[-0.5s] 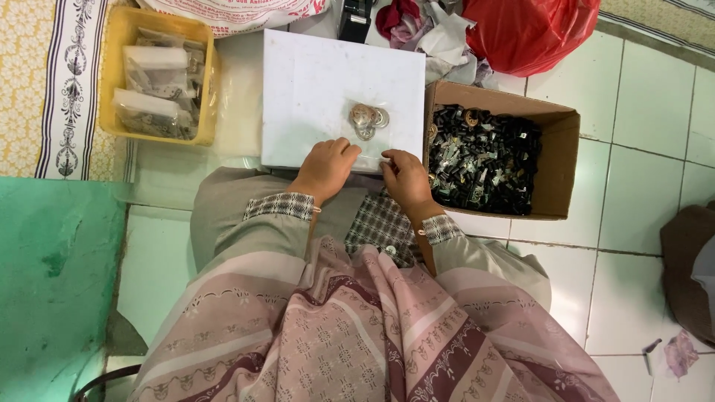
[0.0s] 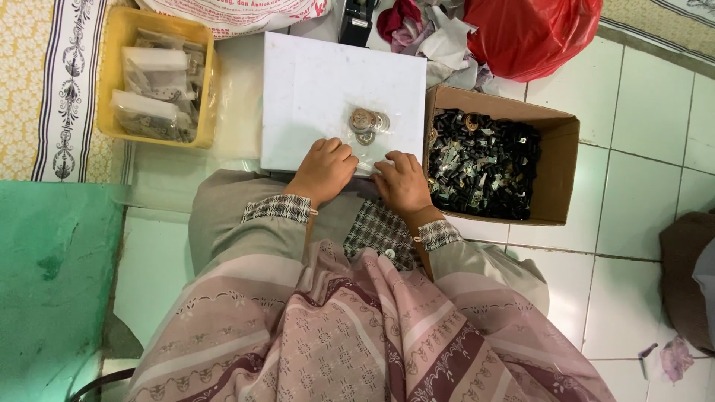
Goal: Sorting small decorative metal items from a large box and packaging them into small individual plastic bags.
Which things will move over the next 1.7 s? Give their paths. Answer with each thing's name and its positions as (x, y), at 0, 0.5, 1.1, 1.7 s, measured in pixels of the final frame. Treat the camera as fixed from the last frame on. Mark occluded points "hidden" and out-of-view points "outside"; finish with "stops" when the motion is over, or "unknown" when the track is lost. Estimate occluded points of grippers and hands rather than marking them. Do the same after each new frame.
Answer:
clear plastic bag with round metal ornaments: (368, 130) (362, 144) stops

